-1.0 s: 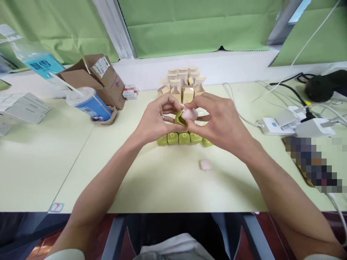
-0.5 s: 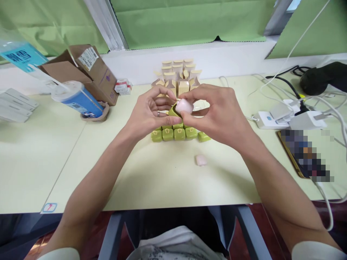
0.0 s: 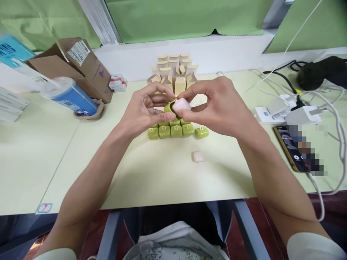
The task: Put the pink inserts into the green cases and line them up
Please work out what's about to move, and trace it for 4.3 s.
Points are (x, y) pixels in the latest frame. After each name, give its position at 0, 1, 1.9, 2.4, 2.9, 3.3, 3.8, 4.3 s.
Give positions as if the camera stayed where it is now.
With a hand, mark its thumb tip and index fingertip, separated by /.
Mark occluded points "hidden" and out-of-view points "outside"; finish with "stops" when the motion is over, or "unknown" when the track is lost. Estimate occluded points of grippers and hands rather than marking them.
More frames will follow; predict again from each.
green case with loop: (170, 108) (168, 104) (165, 97) (170, 88) (169, 92) (169, 86) (172, 85) (182, 83)
pink insert: (181, 107) (178, 98) (168, 89) (171, 93) (170, 95) (160, 87) (163, 89) (176, 87)
left hand: (180, 122)/(172, 99) (176, 116)/(170, 90) (179, 107)/(163, 84) (187, 107)/(174, 85) (183, 107)/(173, 91) (174, 96)/(166, 80) (177, 92)/(168, 86) (183, 107)/(172, 75)
right hand: (181, 112)/(179, 111) (171, 102)/(176, 106) (179, 91)/(172, 85) (180, 96)/(171, 89) (179, 94)/(170, 88) (170, 95)/(167, 78) (168, 97)/(169, 81) (182, 95)/(183, 77)

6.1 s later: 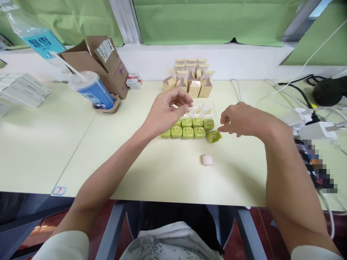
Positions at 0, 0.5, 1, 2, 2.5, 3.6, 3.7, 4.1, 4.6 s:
green case with loop: (214, 136) (214, 136) (214, 136) (202, 134) (193, 133) (179, 152) (180, 152) (181, 150) (178, 150)
pink insert: (207, 160) (207, 160) (207, 160) (207, 160) (207, 160) (192, 148) (192, 148) (192, 147) (189, 145)
left hand: (188, 110)/(189, 103) (189, 113)/(192, 112) (189, 114)/(193, 113) (184, 122)/(190, 126) (191, 141)/(190, 125) (194, 156)/(192, 141) (194, 156)/(192, 141) (193, 153)/(190, 139) (193, 152)/(189, 138)

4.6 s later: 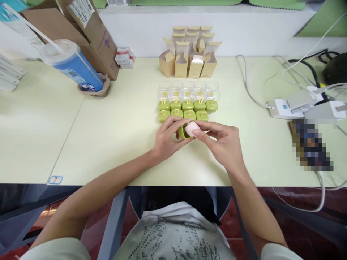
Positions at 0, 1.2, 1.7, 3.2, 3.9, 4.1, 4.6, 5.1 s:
green case with loop: (183, 131) (187, 124) (192, 126) (227, 106) (217, 116) stops
pink insert: (192, 129) (187, 125) (192, 126) (219, 107) hidden hidden hidden hidden
left hand: (196, 136)/(192, 121) (193, 135)/(191, 120) (197, 135)/(195, 122) (186, 134)/(195, 130) (185, 132)/(192, 133) (185, 132)/(191, 133) (185, 132)/(191, 135) (189, 139)/(200, 133)
right hand: (192, 131)/(192, 121) (195, 130)/(193, 122) (200, 130)/(195, 124) (220, 115)/(226, 98) (216, 123)/(212, 112) (215, 123)/(211, 112) (214, 122)/(211, 114) (211, 123)/(211, 107)

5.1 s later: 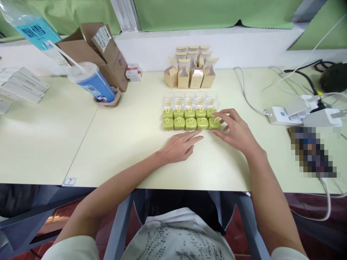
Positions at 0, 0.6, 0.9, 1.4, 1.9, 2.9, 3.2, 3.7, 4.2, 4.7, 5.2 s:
green case with loop: (214, 123) (215, 122) (215, 122) (216, 125) (216, 125) (216, 125) (216, 130) hidden hidden hidden (215, 130)
green case with loop: (191, 123) (191, 123) (191, 123) (191, 123) (191, 123) (191, 123) (193, 131) (193, 133) (192, 127) (192, 123) (192, 123)
green case with loop: (203, 123) (203, 123) (203, 123) (203, 123) (203, 123) (203, 123) (204, 131) (204, 133) (202, 126) (203, 122) (203, 123)
left hand: (191, 145)/(202, 138) (191, 144)/(199, 140) (192, 145)/(199, 140) (188, 141)/(195, 141) (145, 109)/(145, 108) (166, 119)/(165, 109) (186, 140)/(188, 134) (186, 137)/(193, 135) (185, 132)/(192, 128) (184, 130)/(191, 130) (181, 132)/(191, 131)
right hand: (212, 129)/(211, 115) (209, 128)/(212, 111) (209, 128)/(212, 111) (245, 107)/(234, 113) (240, 105)/(230, 118) unknown

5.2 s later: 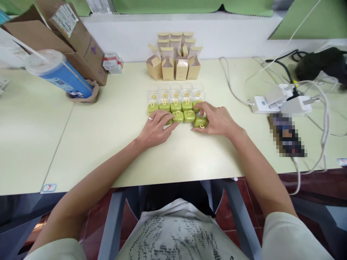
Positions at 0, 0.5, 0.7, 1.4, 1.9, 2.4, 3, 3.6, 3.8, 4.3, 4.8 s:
green case with loop: (201, 122) (200, 116) (200, 115) (200, 117) (200, 116) (210, 115) (217, 104) (222, 64) (196, 59) (197, 58) (196, 62)
pink insert: hidden hidden hidden hidden hidden (203, 118) (212, 108) (211, 66) (184, 64) (187, 61) (186, 64)
clear plastic cover: (153, 89) (153, 89) (153, 89) (153, 89) (153, 89) (154, 88) (145, 87) (162, 67) (175, 71) (171, 70) (176, 66)
left hand: (168, 126)/(178, 124) (168, 127)/(178, 125) (167, 127)/(179, 125) (149, 110)/(150, 107) (139, 99)/(141, 94) (152, 81)/(154, 88) (142, 84)/(142, 86) (166, 83)/(162, 62) (181, 88)/(179, 65) (188, 88)/(185, 57) (192, 92)/(184, 57)
right hand: (191, 129)/(194, 108) (198, 117)/(201, 114) (199, 115)/(201, 111) (198, 122)/(202, 115) (201, 120)/(201, 117) (209, 111)/(211, 112) (223, 95)/(219, 103) (232, 58)/(219, 59) (198, 65)/(193, 50) (199, 62)/(196, 46) (200, 63)/(196, 52)

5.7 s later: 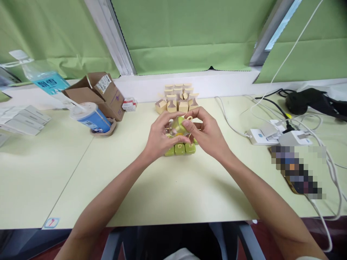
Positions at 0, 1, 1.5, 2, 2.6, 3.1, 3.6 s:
green case with loop: (198, 139) (198, 139) (198, 139) (197, 138) (198, 140) (208, 127) (187, 122)
pink insert: hidden hidden hidden hidden hidden (204, 131) (181, 126)
green case with loop: (181, 125) (160, 123) (160, 124) (160, 124) (160, 124) (160, 124) hidden
clear plastic cover: (174, 129) (160, 128) (160, 129) (160, 129) (160, 129) (160, 129) hidden
clear plastic cover: (159, 133) (159, 133) (159, 133) (157, 134) (156, 135) (151, 134) (177, 134)
left hand: (192, 136)/(185, 114) (162, 123)/(157, 120) (158, 122)/(156, 119) (154, 136)/(156, 135) (151, 139)/(153, 137) (148, 140)/(143, 136) (181, 143)/(182, 119)
right hand: (179, 123)/(186, 120) (201, 124)/(197, 119) (204, 121)/(199, 118) (204, 138)/(199, 139) (206, 138)/(205, 140) (209, 124)/(212, 124) (190, 116)/(199, 116)

